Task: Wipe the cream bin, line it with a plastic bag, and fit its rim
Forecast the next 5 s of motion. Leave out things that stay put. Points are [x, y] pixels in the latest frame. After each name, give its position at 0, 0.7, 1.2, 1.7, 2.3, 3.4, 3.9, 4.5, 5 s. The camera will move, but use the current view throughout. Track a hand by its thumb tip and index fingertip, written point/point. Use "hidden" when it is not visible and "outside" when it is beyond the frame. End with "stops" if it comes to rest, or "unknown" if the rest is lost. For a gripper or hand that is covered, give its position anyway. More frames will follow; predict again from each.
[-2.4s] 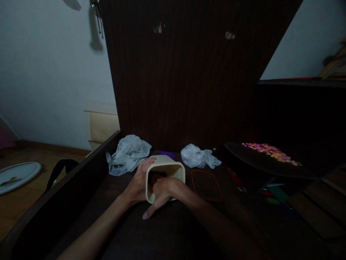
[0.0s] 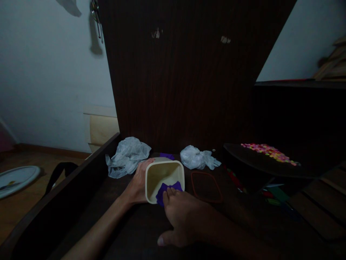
purple wiping cloth: [167, 192] [158, 179] [159, 180] [159, 193] [166, 187] [158, 195] [161, 178] [157, 184] [165, 189]
right hand: [161, 249]/[162, 198] [155, 228]/[158, 199] [144, 229]/[149, 198] [159, 245]/[152, 193] [167, 203]/[160, 190] [148, 225]/[151, 194] [151, 226]/[154, 195] [142, 241]/[142, 194] [163, 259]/[159, 193]

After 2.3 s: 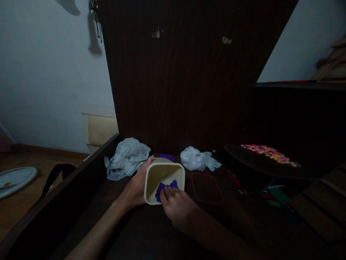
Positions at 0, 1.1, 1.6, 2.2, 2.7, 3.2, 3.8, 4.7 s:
purple wiping cloth: [166, 190] [158, 198] [161, 180] [158, 187] [165, 192] [162, 194] [159, 196] [163, 182]
right hand: [167, 206]/[160, 192] [149, 230]/[151, 197] [151, 230]/[154, 197] [142, 247]/[141, 197] outside/[159, 196] [147, 225]/[152, 200] [157, 216]/[151, 197] [154, 238]/[158, 201]

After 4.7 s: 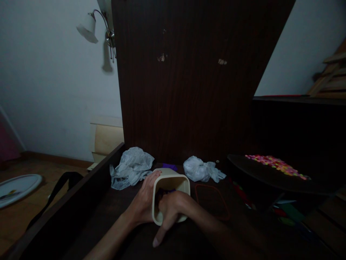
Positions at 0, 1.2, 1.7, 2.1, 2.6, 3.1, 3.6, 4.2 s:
cream plastic bin: [170, 194] [169, 193] [170, 193] [169, 192] [167, 191] [169, 191] [172, 188] [173, 185]
purple wiping cloth: [166, 192] [170, 207] [169, 195] [164, 193] [169, 203] [172, 199] [168, 197] hidden
left hand: [166, 210]/[161, 176] [165, 209]/[160, 174] [165, 207]/[162, 176] [164, 203]/[160, 174] [165, 207]/[159, 173] [167, 207]/[160, 172] [162, 198]/[160, 172] [166, 200]/[157, 174]
right hand: [158, 253]/[162, 213] [172, 237]/[163, 211] [166, 255]/[159, 202] [148, 251]/[154, 215] [165, 250]/[164, 206] [165, 228]/[168, 199] [170, 214]/[162, 197] [159, 209]/[156, 197]

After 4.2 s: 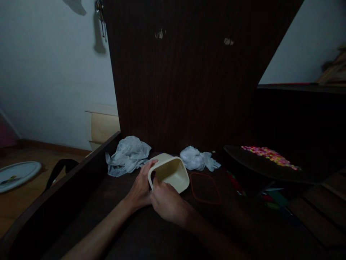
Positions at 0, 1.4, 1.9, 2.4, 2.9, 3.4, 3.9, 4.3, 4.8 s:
cream plastic bin: [168, 173] [165, 180] stops
purple wiping cloth: hidden [168, 187] [163, 178] [159, 178] [162, 193] [162, 179] [159, 186] [157, 191] [163, 182]
right hand: [153, 195]/[151, 184] [155, 221]/[163, 188] [148, 225]/[153, 192] [143, 222]/[144, 195] [153, 234]/[150, 196] [155, 229]/[154, 196] [146, 230]/[148, 200] [152, 206]/[146, 193] [148, 230]/[156, 189]

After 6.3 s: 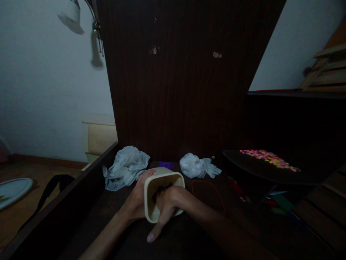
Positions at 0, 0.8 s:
purple wiping cloth: [161, 191] [158, 202]
right hand: [154, 253]/[153, 214] [150, 234]/[145, 209]

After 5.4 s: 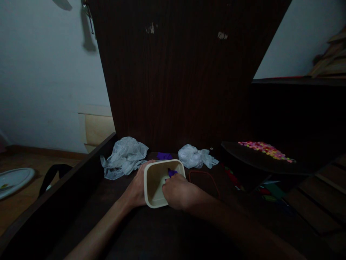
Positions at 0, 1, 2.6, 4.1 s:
cream plastic bin: [164, 183] [160, 182] [166, 194] [164, 177]
purple wiping cloth: [172, 173] [175, 188] [164, 154] [162, 151]
left hand: [162, 198]/[157, 166] [157, 202]/[153, 167] [164, 223]/[168, 176] [158, 198]/[149, 159]
right hand: [167, 195]/[168, 198] [179, 189]/[172, 193] [164, 146]/[164, 148] [176, 184]/[176, 158]

